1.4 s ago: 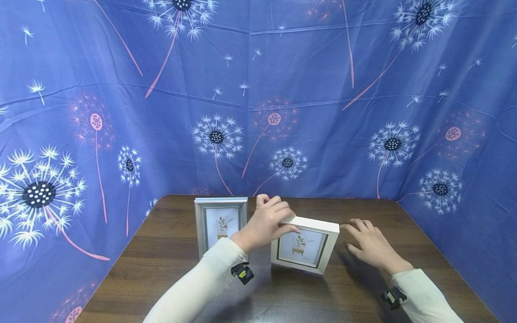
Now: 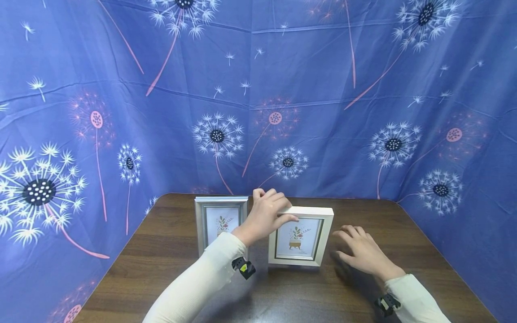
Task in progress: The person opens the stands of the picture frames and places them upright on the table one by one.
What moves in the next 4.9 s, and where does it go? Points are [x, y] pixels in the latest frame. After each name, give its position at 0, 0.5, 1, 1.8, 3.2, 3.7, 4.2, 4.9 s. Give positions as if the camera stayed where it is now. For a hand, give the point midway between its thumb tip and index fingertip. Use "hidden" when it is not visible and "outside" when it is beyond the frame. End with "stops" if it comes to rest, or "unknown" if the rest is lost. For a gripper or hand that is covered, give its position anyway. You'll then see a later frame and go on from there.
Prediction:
white picture frame: [299, 237] [299, 234] [298, 230] [298, 228] [298, 225] [295, 221] [290, 222] [288, 225]
left hand: [300, 216] [300, 212] [300, 209] [299, 208] [298, 200] [295, 194] [291, 193] [289, 198]
right hand: [341, 245] [337, 250] [331, 256] [325, 255] [326, 251] [323, 249] [318, 251] [316, 252]

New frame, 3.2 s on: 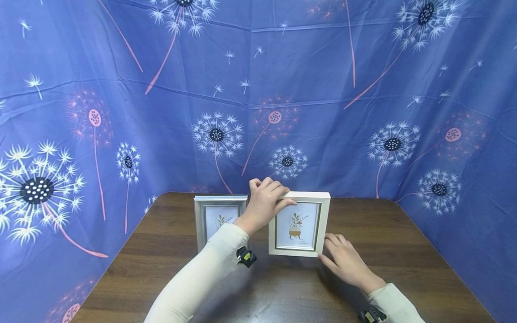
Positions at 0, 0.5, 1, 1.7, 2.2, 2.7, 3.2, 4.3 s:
white picture frame: [297, 224] [294, 221] [290, 221] [288, 225] [287, 226] [288, 229] [287, 229] hidden
right hand: [325, 251] [322, 249] [317, 250] [315, 251] stops

